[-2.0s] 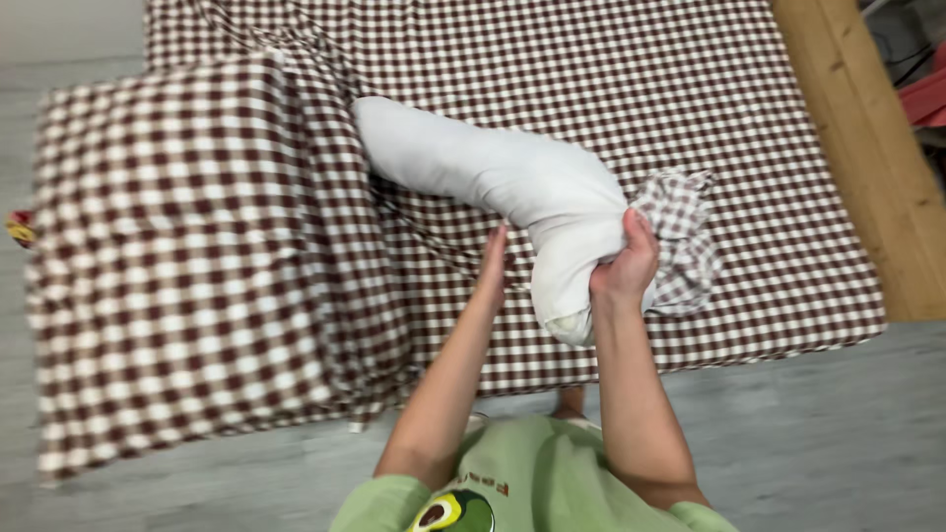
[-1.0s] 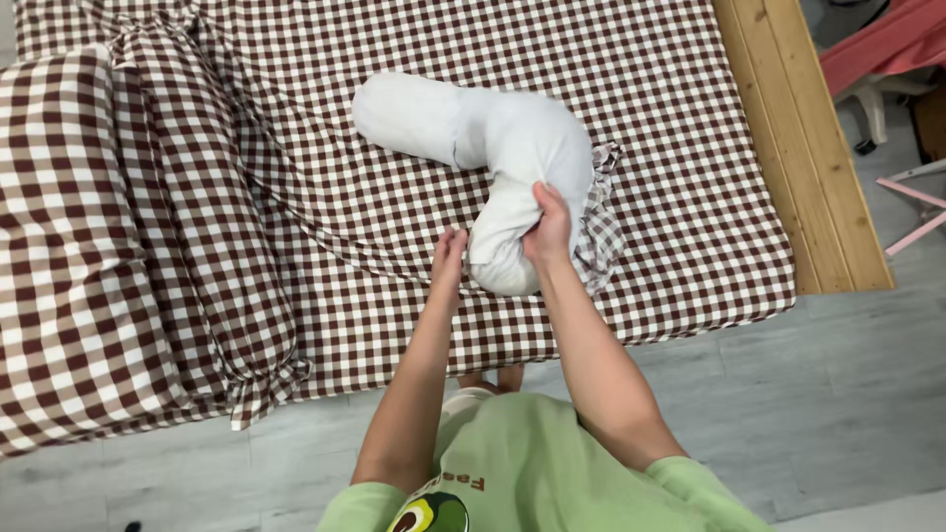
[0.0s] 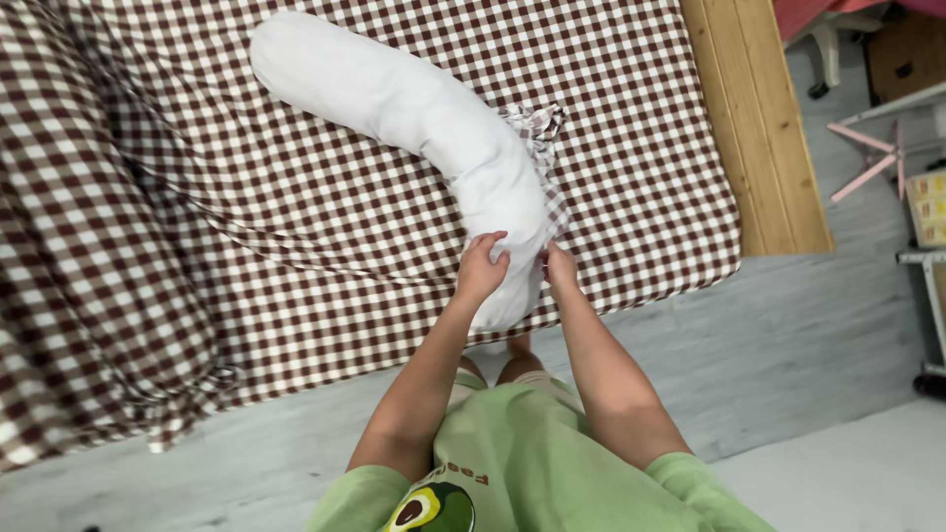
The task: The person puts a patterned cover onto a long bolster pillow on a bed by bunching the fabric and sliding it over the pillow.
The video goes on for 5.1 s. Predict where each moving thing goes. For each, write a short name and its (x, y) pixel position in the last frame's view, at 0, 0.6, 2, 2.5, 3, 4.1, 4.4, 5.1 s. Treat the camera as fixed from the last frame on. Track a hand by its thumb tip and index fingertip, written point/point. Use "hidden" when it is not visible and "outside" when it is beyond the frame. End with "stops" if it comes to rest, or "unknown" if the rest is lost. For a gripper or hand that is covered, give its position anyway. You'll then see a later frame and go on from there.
long white bolster pillow: (443, 126) (464, 97) (479, 308) stops
brown checkered bolster cover: (544, 170) (549, 155) (464, 310) (423, 330) (453, 348) (472, 339) (459, 312) (477, 306)
left hand: (506, 253)/(504, 233) (516, 248)/(508, 230) (468, 246)/(485, 223) (380, 261)/(379, 228) (440, 293)/(413, 233) (408, 249)/(441, 220) (407, 236)/(435, 209) (404, 243)/(440, 221)
right hand: (548, 241)/(542, 250) (536, 220)/(534, 221) (511, 220)/(493, 187) (458, 254)/(436, 243) (481, 210)/(480, 207) (512, 224)/(478, 220) (485, 242)/(481, 217) (493, 215)/(478, 204)

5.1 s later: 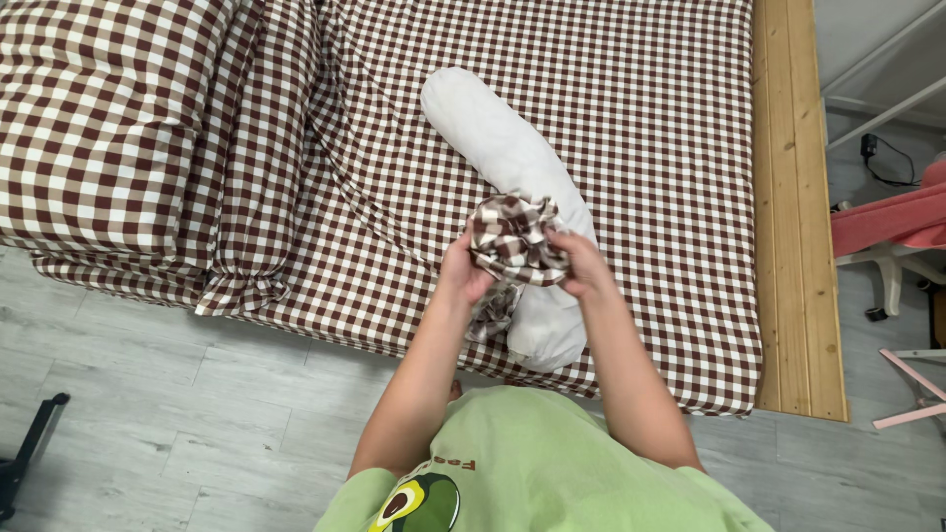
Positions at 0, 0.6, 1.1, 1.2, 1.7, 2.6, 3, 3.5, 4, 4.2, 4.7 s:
brown checkered bolster cover: (516, 248) (533, 245) (512, 250) (513, 252) (519, 253) (508, 248) (503, 252) (526, 260) (534, 242) (519, 240) (500, 236)
left hand: (475, 220)/(505, 218) (480, 230)/(500, 223) (471, 219)/(508, 214) (479, 230)/(512, 225) (487, 226)/(513, 224) (502, 250)/(497, 231) (480, 234)/(495, 232) (509, 234)/(508, 231) (498, 215)/(529, 219) (489, 214)/(514, 211) (491, 259)/(489, 218)
right hand: (543, 231)/(534, 226) (589, 213)/(547, 201) (526, 248)/(522, 229) (536, 239)/(526, 229) (535, 258)/(532, 235) (540, 234)/(521, 233) (523, 260)/(518, 236) (559, 249)/(536, 239) (571, 240)/(551, 216) (548, 247)/(546, 220) (543, 234)/(537, 236)

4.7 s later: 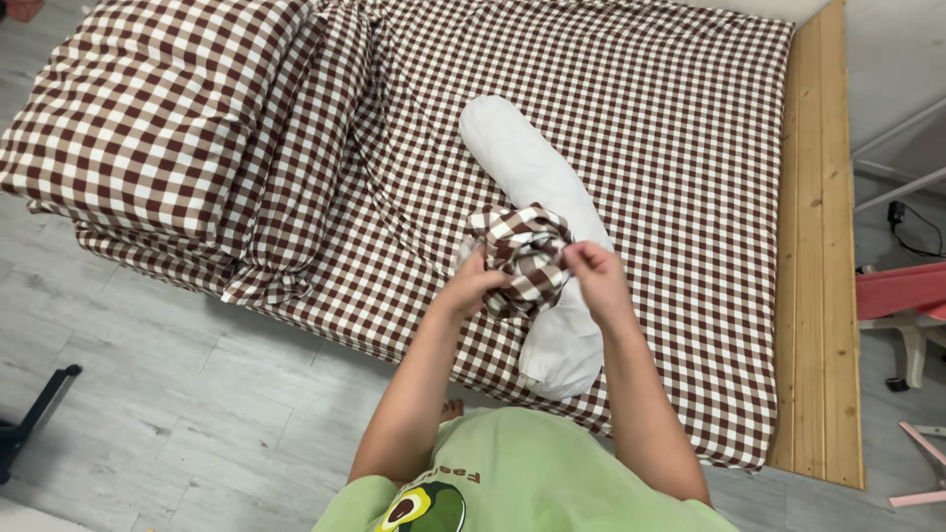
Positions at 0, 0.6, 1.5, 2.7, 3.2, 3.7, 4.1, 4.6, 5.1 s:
brown checkered bolster cover: (520, 256) (558, 271) (531, 273) (585, 274) (541, 252) (522, 244) (522, 274) (547, 248) (549, 262)
left hand: (510, 277)/(512, 238) (551, 262)/(522, 241) (531, 247)/(510, 231) (557, 273)/(527, 221) (517, 240)/(509, 241) (469, 221)/(490, 217) (480, 221)/(495, 225) (548, 263)/(543, 250) (543, 310)/(535, 254)
right hand: (563, 259)/(556, 260) (605, 237)/(595, 242) (556, 255)/(553, 253) (652, 228)/(622, 220) (551, 260)/(549, 254) (541, 272)/(545, 268) (566, 261)/(563, 260) (597, 248)/(588, 249) (632, 248)/(627, 246)

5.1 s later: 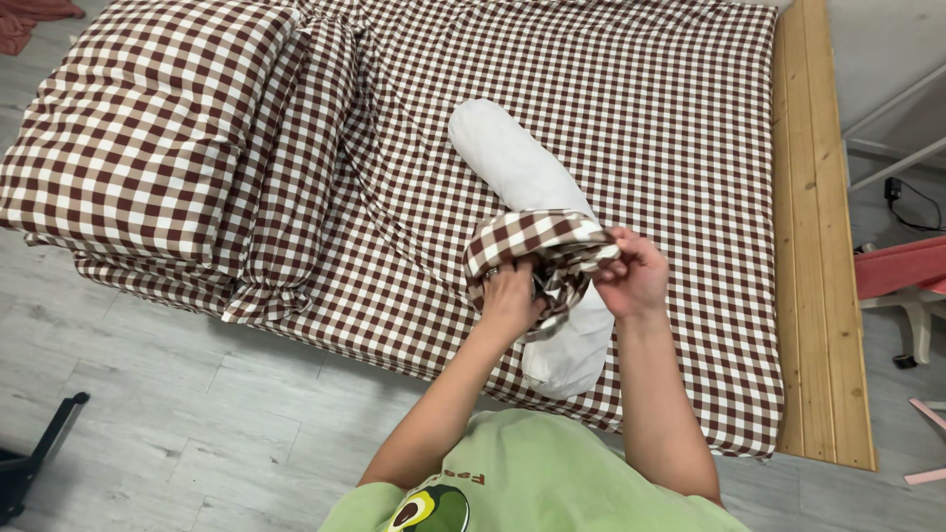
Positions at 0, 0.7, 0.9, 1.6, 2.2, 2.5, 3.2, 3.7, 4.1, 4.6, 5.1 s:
brown checkered bolster cover: (544, 259) (514, 245) (512, 247) (485, 237) (511, 247) (520, 246) (519, 232) (521, 273) (538, 264) (532, 266) (534, 227)
left hand: (541, 306)/(530, 251) (485, 237)/(499, 242) (470, 237)/(486, 242) (421, 224)/(441, 236) (450, 228)/(471, 238) (444, 224)/(442, 231) (494, 254)/(485, 238) (517, 262)/(520, 240) (514, 268)/(492, 237) (500, 243)/(523, 241) (525, 261)/(508, 225)
right hand: (625, 239)/(620, 238) (563, 271)/(567, 229) (564, 263)/(558, 241) (591, 257)/(585, 243) (564, 262)/(556, 254) (591, 250)/(569, 237) (567, 255)/(603, 219) (550, 255)/(539, 237) (591, 246)/(562, 234) (579, 237)/(560, 242) (544, 266)/(540, 248)

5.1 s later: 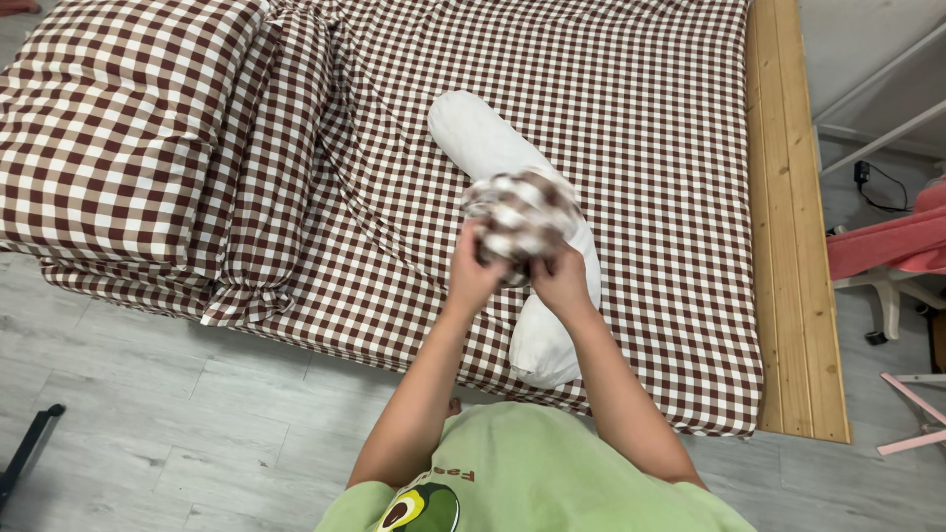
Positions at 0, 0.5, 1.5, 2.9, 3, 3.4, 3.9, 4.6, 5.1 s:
brown checkered bolster cover: (520, 219) (549, 250) (555, 260) (533, 278) (526, 288) (500, 264) (544, 274) (616, 262) (535, 202)
left hand: (511, 252)/(494, 217) (528, 258)/(527, 234) (458, 224)/(480, 230) (527, 278)/(499, 247) (507, 275)/(494, 261) (462, 230)/(484, 232) (479, 259)/(462, 234) (503, 249)/(513, 256) (498, 229)/(483, 200)
right hand: (531, 259)/(526, 240) (560, 233)/(550, 211) (619, 267)/(600, 234) (577, 240)/(591, 218) (580, 243)/(590, 220) (519, 266)/(564, 224) (604, 227)/(591, 226) (744, 246)/(728, 214) (655, 238)/(656, 217)

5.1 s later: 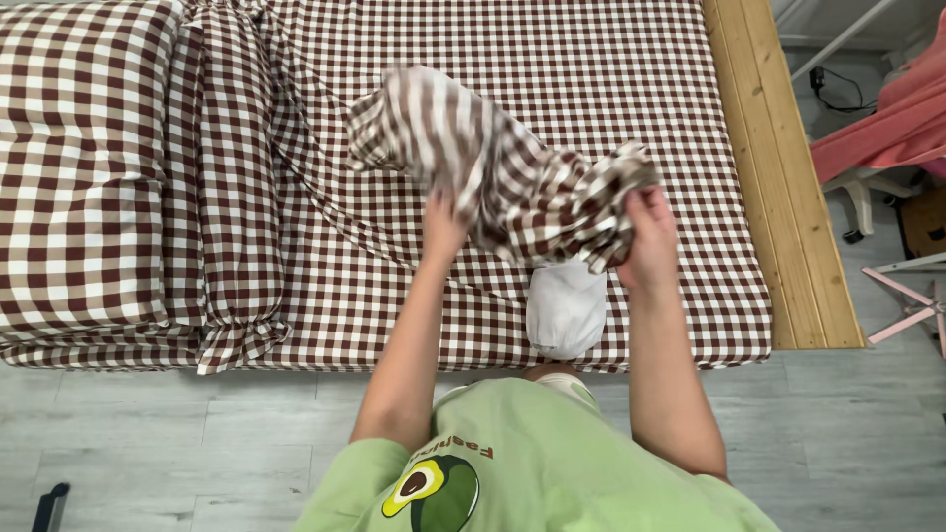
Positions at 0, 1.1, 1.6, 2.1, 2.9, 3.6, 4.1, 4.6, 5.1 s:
long white bolster pillow: (565, 288) (565, 288) (565, 288) (565, 288) (532, 174) (550, 224) (568, 218) (538, 215) (542, 226)
brown checkered bolster cover: (503, 177) (461, 244) (462, 254) (486, 255) (444, 226) (420, 245) stops
left hand: (470, 211)/(448, 184) (458, 230)/(468, 227) (434, 225)/(464, 229) (494, 224)/(483, 206) (450, 235)/(443, 238) (444, 263)/(431, 258) (429, 271)/(415, 266) (423, 264)/(416, 259) (428, 253)/(418, 267)
right hand: (634, 192)/(631, 168) (569, 235)/(557, 226) (568, 244)/(562, 229) (558, 216)/(550, 210) (547, 238)/(585, 211) (619, 280)/(622, 244) (520, 230)/(521, 192) (451, 186)/(480, 125) (475, 184)/(496, 171)

